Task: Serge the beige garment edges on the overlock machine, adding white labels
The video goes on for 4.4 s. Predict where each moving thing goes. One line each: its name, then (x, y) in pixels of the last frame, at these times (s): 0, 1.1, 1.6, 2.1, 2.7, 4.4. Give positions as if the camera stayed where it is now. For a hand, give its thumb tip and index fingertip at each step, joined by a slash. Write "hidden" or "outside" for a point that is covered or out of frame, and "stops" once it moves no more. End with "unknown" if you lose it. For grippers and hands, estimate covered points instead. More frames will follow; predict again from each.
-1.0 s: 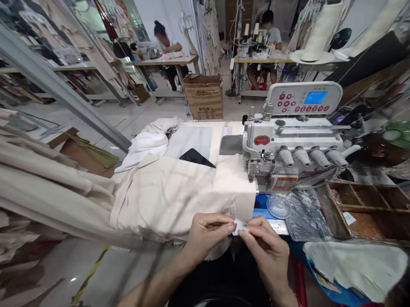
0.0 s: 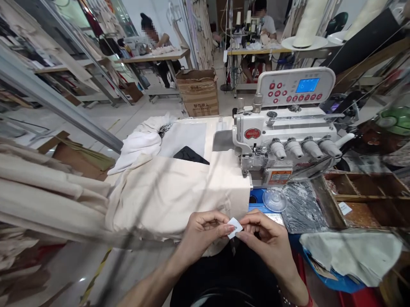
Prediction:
small white label: (234, 227) (247, 175) (249, 180) hidden hidden hidden
beige garment: (179, 196) (179, 196) (176, 194) (181, 205) (183, 202) (202, 197)
left hand: (237, 227)/(231, 229) (238, 170)/(238, 171) (238, 167)/(242, 170) (212, 207)/(202, 183) (202, 213)/(203, 205) (236, 105)/(226, 116)
right hand: (237, 230)/(238, 226) (263, 191)/(248, 179) (262, 190)/(251, 180) (237, 247)/(239, 240) (246, 269)/(249, 270) (245, 209)/(242, 205)

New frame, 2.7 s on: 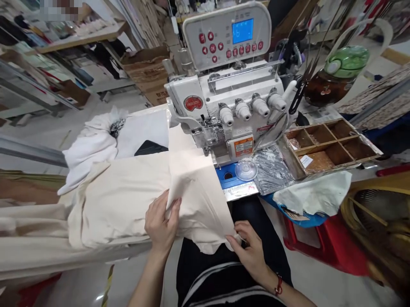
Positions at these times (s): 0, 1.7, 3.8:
beige garment: (163, 196) (175, 172) (177, 164)
left hand: (176, 200)/(174, 192) (170, 68)/(169, 88) unknown
right hand: (230, 235)/(232, 235) (215, 184)/(210, 180) (215, 179)/(222, 171)

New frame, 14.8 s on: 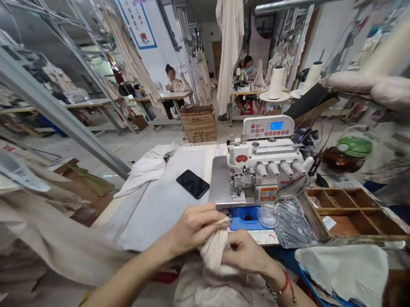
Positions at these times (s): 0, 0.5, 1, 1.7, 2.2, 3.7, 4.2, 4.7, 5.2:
beige garment: (215, 269) (212, 235) (214, 233) (227, 238) (230, 234) (223, 222) (216, 221) (216, 199) (218, 198)
left hand: (226, 222)/(226, 227) (213, 181)/(218, 183) (226, 182)/(221, 178) (235, 203)/(241, 193) (236, 200)/(243, 190) unknown
right hand: (213, 248)/(225, 255) (219, 215)/(219, 228) (227, 217)/(221, 228) (234, 233)/(237, 256) (240, 228)/(242, 248) (240, 232)/(234, 249) (236, 227)/(235, 245) (239, 207)/(242, 220) (242, 206)/(241, 218)

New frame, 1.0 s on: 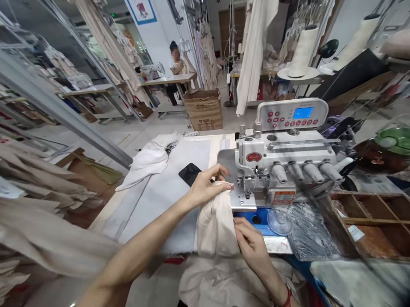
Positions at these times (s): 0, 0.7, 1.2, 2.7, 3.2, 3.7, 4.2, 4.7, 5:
beige garment: (218, 247) (234, 255) (237, 251) (229, 232) (221, 229) (221, 207) (224, 206) (203, 213) (215, 230)
left hand: (234, 185)/(228, 179) (244, 214)/(252, 200) (246, 208)/(254, 197) unknown
right hand: (234, 228)/(226, 240) (242, 247)/(245, 273) (249, 241)/(250, 264) (250, 247)/(242, 266) (244, 239)/(242, 258) (249, 218)/(252, 235) (252, 216)/(251, 231) (244, 226)/(247, 243) (236, 219)/(233, 226)

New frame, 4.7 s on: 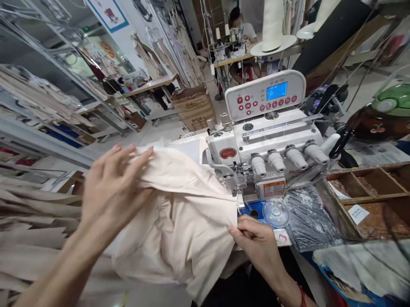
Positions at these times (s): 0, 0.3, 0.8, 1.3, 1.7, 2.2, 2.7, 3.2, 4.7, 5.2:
beige garment: (179, 222) (197, 237) (209, 233) (210, 232) (211, 229) (183, 229) (200, 225) (193, 220) (180, 230) (180, 220)
left hand: (154, 180)/(156, 158) (228, 202)/(228, 201) (222, 199)/(220, 202) (216, 200)/(240, 196) (186, 234)/(189, 229) (216, 268)/(225, 241) (203, 204)/(206, 198) (245, 279)/(237, 258) (210, 220)/(215, 210) (233, 221)/(224, 234)
right hand: (229, 226)/(235, 245) (220, 221)/(220, 228) (238, 224)/(235, 243) (241, 214)/(236, 228) (233, 223)/(242, 243) (227, 243)/(221, 258) unknown

